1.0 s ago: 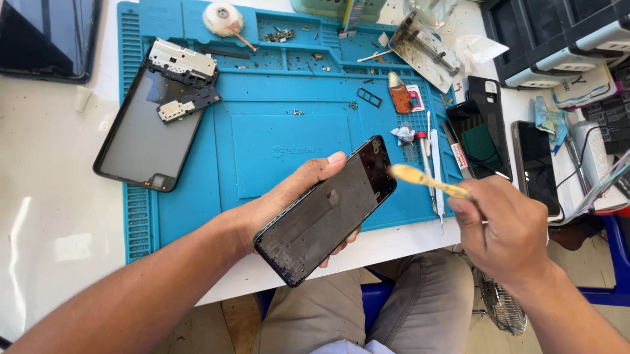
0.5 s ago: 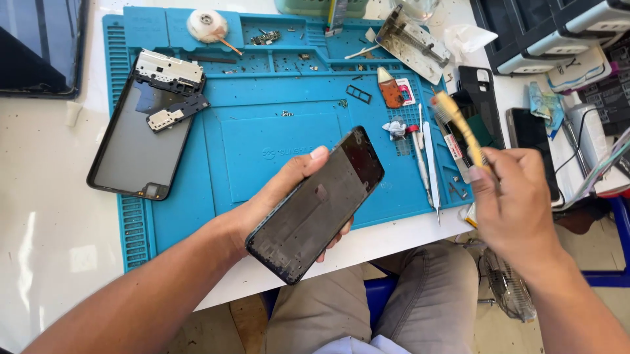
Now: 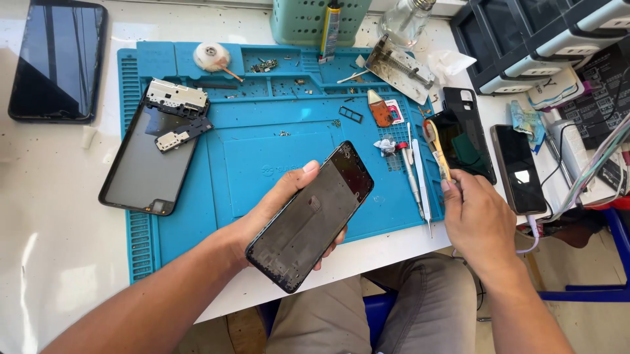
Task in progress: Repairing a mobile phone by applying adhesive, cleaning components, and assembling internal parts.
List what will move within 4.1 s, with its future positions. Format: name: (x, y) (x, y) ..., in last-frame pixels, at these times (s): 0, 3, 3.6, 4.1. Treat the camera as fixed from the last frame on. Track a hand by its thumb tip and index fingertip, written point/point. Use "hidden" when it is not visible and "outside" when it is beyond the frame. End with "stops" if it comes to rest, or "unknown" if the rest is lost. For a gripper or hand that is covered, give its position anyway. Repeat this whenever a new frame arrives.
black phone chassis with circuit board: (310, 216) (307, 178) (307, 183) (313, 187)
yellow toothbrush: (444, 169) (437, 181) stops
left hand: (313, 162)/(355, 214) (286, 154)/(335, 157) (286, 150)/(346, 157) (300, 168)/(338, 165)
right hand: (449, 185)/(450, 175) outside outside (328, 303)/(326, 274)

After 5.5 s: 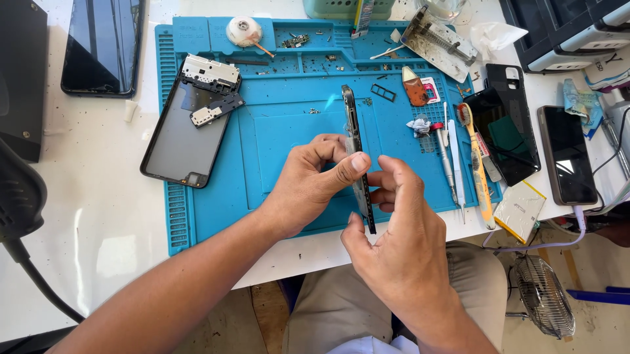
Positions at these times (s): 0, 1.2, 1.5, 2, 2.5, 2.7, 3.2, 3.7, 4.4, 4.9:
left hand: (364, 158)/(342, 180) (372, 173)/(366, 177) (370, 172)/(366, 180) (346, 170)/(340, 182) (343, 157)/(338, 178) (352, 156)/(334, 178) (350, 159)/(326, 160) (342, 165)/(352, 154) (346, 155)/(362, 140) (340, 143)/(349, 138)
right hand: (355, 222)/(386, 160) (352, 228)/(405, 158) (357, 229)/(407, 159) (349, 247)/(392, 167) (351, 251)/(393, 167) (355, 253)/(397, 166) (357, 251)/(396, 163) (356, 248)/(395, 162) (357, 246)/(394, 162) (368, 244)/(403, 164)

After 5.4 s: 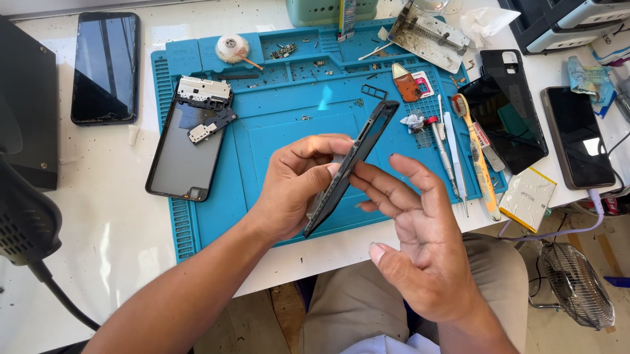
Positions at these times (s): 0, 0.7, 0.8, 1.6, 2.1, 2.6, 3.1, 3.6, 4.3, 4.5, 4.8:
black phone chassis with circuit board: (350, 168) (342, 156) (340, 156) (343, 158) (344, 158) (330, 158) (325, 158) (333, 154) (347, 148) (342, 149) (338, 151)
left hand: (337, 166)/(347, 149) (335, 165)/(335, 148) (333, 158)/(334, 148) (336, 154)/(342, 126) (338, 152)/(345, 133) (327, 148)/(330, 149) (324, 151)/(334, 142) (332, 144)/(338, 140) (335, 141)/(343, 129) (332, 144)/(339, 131) (331, 144)/(339, 134)
right hand: (377, 244)/(390, 164) (375, 223)/(374, 152) (375, 222)/(374, 151) (379, 222)/(377, 153) (382, 224)/(381, 157) (412, 224)/(404, 156) (435, 235)/(435, 168) (426, 252)/(447, 183) outside/(266, 325) outside outside/(293, 344)

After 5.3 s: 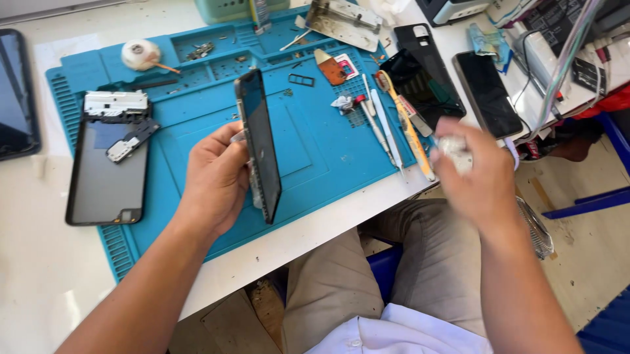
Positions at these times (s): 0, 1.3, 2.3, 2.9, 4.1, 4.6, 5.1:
phone display panel with orange flex cable: (421, 90) (478, 80) (478, 132) (419, 141) (289, 137) (292, 135) (285, 150)
left hand: (257, 137)/(260, 137) (253, 147)/(257, 137) (258, 142)/(262, 141) (259, 145)/(264, 138) (258, 144)/(270, 129) stops
right hand: (439, 152)/(440, 126) (466, 90)/(481, 68) (481, 171)/(474, 113) (420, 181)/(416, 124) (281, 188)/(299, 123) (281, 185)/(300, 123) (285, 202)/(298, 136)

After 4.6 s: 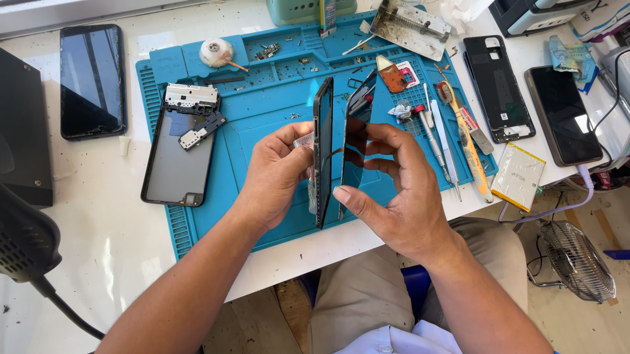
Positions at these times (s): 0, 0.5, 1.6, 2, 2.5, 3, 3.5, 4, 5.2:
black phone chassis with circuit board: (323, 152) (323, 153) (335, 154) (335, 152) (333, 153) (335, 154) (334, 154) (333, 155) (344, 164)
phone display panel with orange flex cable: (356, 143) (346, 157) (342, 160) (341, 157) (341, 153) (341, 155) (340, 156) (337, 157) hidden
left hand: (320, 141)/(330, 135) (317, 147)/(329, 133) (323, 148)/(327, 134) (322, 149)/(326, 134) (323, 150)/(327, 133) (323, 150)/(327, 135) (323, 149)/(327, 135) (324, 151)/(327, 136) (336, 165)/(335, 140)
right hand: (340, 191)/(365, 132) (341, 207)/(360, 144) (339, 206)/(367, 179) (339, 202)/(369, 174) (337, 200)/(366, 172) (335, 201)/(364, 173) (333, 203)/(362, 175) (332, 204)/(359, 177) (326, 213)/(342, 165)

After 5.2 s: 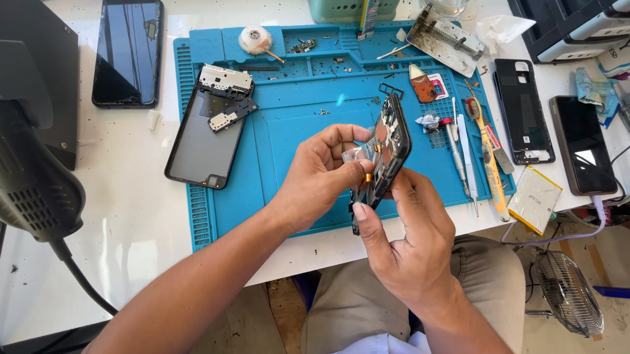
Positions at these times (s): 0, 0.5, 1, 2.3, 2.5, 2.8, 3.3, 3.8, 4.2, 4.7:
black phone chassis with circuit board: (382, 162) (412, 155) (409, 163) (381, 145) (386, 143) (379, 144) (381, 144) (383, 143) (379, 138) (384, 140)
left hand: (370, 163)/(372, 138) (375, 160)/(373, 140) (380, 171)/(368, 142) (368, 194)/(369, 169) (367, 188)/(369, 165) (371, 186)/(372, 167) (370, 189)/(373, 169) (371, 191)/(375, 172) (372, 188)/(375, 165) (374, 185)/(381, 170)
right hand: (364, 207)/(384, 162) (413, 180)/(429, 162) (419, 181)/(433, 157) (437, 197)/(425, 161) (425, 212)/(424, 155) (407, 198)/(414, 162) (412, 196)/(417, 164) (414, 194)/(426, 165) stops

